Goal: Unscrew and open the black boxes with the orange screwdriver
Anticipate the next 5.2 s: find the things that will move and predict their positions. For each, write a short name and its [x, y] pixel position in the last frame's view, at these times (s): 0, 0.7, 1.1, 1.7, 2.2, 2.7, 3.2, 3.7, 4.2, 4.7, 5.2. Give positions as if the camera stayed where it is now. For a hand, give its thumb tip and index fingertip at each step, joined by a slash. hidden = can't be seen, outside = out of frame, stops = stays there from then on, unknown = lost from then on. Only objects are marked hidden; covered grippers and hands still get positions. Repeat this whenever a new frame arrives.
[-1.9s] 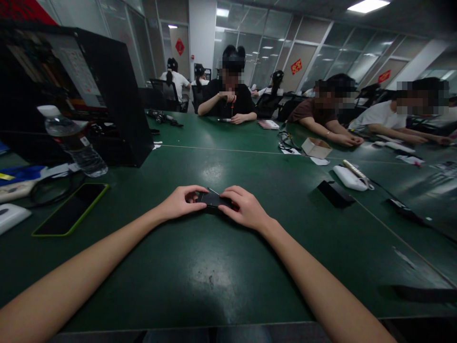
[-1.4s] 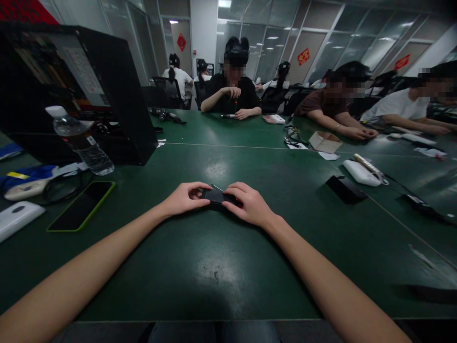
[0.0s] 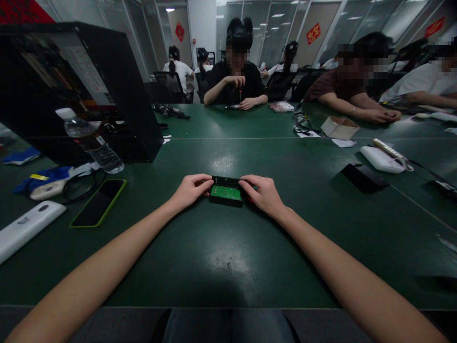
black box with green circuit board: [226, 195] [226, 195] [226, 195] [226, 195] [226, 196] [325, 212] [415, 219] [420, 223] stops
flat black box lid: [226, 181] [227, 182] [227, 182] [228, 182] [215, 164] [217, 167] [222, 172] [248, 211] [343, 213] outside [427, 211]
left hand: [215, 182]/[217, 182] [216, 183]/[217, 183] [218, 183]/[219, 186] [216, 184]/[217, 183] [209, 171]/[206, 173] [210, 173]/[210, 173] [215, 177]/[215, 177] [234, 204]/[232, 200] [234, 205]/[239, 195] [234, 202]/[238, 199] [233, 201]/[236, 199]
right hand: [240, 182]/[238, 185] [239, 183]/[237, 185] [239, 183]/[238, 186] [238, 184]/[237, 187] [227, 203]/[229, 185] [328, 219]/[328, 202] [412, 217]/[432, 210] [329, 214]/[309, 197] unknown

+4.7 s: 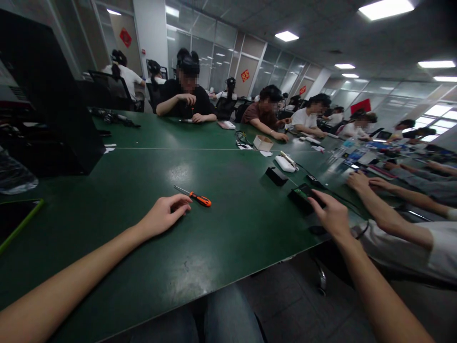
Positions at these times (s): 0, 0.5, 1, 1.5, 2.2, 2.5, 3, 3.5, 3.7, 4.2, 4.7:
flat black box lid: [308, 192] [300, 193] stops
closed black box: [276, 176] [276, 176] [276, 176] [276, 176] [276, 176] [276, 176] [276, 176] [235, 172] [195, 180] [176, 188] [184, 194]
orange and black screwdriver: [196, 197] [196, 197] [196, 197] [196, 197] [196, 197] [196, 197] [196, 197] [196, 197] [196, 197] [203, 197] [222, 190]
left hand: [189, 208]/[193, 204] [188, 207]/[191, 205] [188, 207]/[192, 208] [189, 209]/[193, 211] [189, 209]/[192, 212] [189, 210]/[192, 212] [189, 210]/[193, 212] [186, 202]/[190, 200] [179, 196]/[180, 185] [172, 192]/[174, 186] [179, 202]/[184, 191]
right hand: [310, 199]/[309, 191] [305, 198]/[303, 193] [307, 199]/[304, 194] [303, 197]/[302, 197] [294, 185]/[298, 191] [295, 184]/[300, 192] [293, 183]/[299, 191] [233, 177]/[234, 171] [198, 191]/[200, 187] [203, 198]/[202, 197] [213, 175]/[208, 177]

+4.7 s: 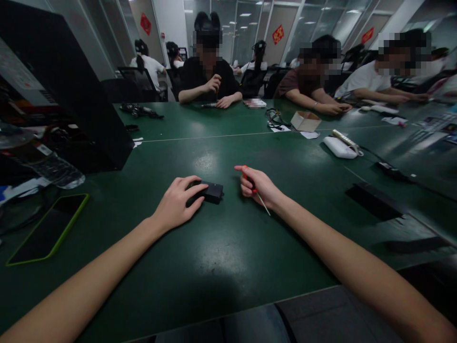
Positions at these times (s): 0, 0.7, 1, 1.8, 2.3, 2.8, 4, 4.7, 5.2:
closed black box: [207, 191] [210, 200] [215, 201] [219, 208] [221, 210] [224, 193] [215, 192] [215, 194] [209, 193]
orange and black screwdriver: [252, 186] [243, 197] [245, 197] [239, 199] [246, 206] [247, 204] [243, 197] [244, 198] [247, 197]
left hand: [202, 198]/[207, 186] [211, 207]/[212, 193] [208, 200]/[211, 190] [217, 203]/[215, 194] [218, 204]/[220, 186] [231, 213]/[223, 184] [223, 206]/[219, 190] [219, 203]/[218, 191] [215, 197]/[214, 194]
right hand: [240, 167]/[234, 169] [223, 194]/[220, 191] [224, 194]/[221, 192] [221, 200]/[229, 206] [222, 196]/[218, 195] [229, 184]/[229, 189] [223, 184]/[222, 187] [222, 186]/[220, 189] [227, 180]/[226, 180]

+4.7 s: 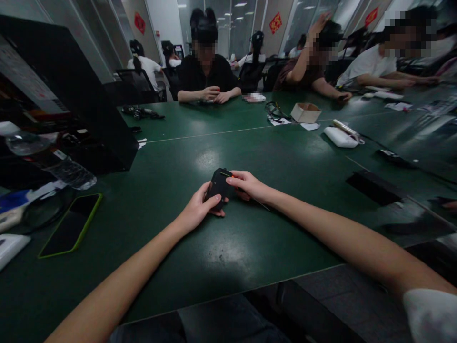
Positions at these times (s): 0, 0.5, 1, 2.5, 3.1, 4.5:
closed black box: [218, 187] [213, 186] [211, 184] [212, 182] [210, 183] [214, 187]
orange and black screwdriver: [246, 190] [249, 189] [253, 178] [249, 184] [252, 186] [247, 188]
left hand: [223, 195]/[221, 184] [219, 189]/[218, 187] [218, 188]/[213, 184] [218, 188]/[213, 182] [217, 187]/[213, 183] [220, 194]/[216, 184]
right hand: [225, 179]/[223, 183] [229, 174]/[228, 174] [254, 179]/[260, 159] [256, 188]/[258, 181] [258, 185]/[254, 179] [251, 191]/[252, 188]

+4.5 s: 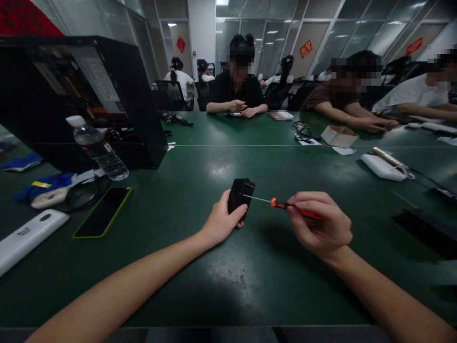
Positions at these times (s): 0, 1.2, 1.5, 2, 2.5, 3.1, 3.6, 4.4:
closed black box: [241, 198] [238, 198] [238, 198] [236, 197] [237, 198] [237, 206] [234, 206] [233, 210]
orange and black screwdriver: [284, 206] [280, 200] [279, 201] [277, 196] [256, 209] [256, 210] [290, 204] [284, 204]
left hand: [247, 206]/[242, 195] [245, 205]/[239, 193] [245, 206]/[239, 195] [241, 200]/[238, 194] [236, 198]/[238, 194] [243, 214]/[234, 188] [237, 216]/[243, 198] [240, 216]/[237, 201]
right hand: [286, 210]/[294, 207] [286, 205]/[286, 198] [285, 207]/[284, 203] [282, 201]/[283, 193] [253, 213]/[254, 217] [249, 218]/[249, 215] [285, 198]/[296, 204] [279, 200]/[297, 207]

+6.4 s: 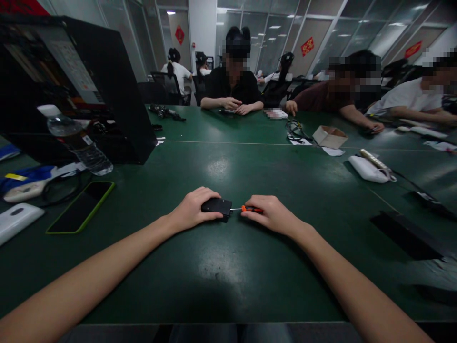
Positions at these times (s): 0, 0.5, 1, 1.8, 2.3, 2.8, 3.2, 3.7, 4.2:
orange and black screwdriver: [249, 209] [250, 209] [261, 209] [255, 211] [248, 215] [256, 203] [259, 200] [245, 202] [240, 202]
right hand: [242, 214]/[244, 212] [241, 213]/[248, 215] [253, 211]/[265, 216] [246, 215]/[255, 219] [240, 218]/[250, 222] [251, 209]/[250, 203] [256, 205]/[251, 200] [242, 206]/[236, 199] [238, 208]/[233, 202]

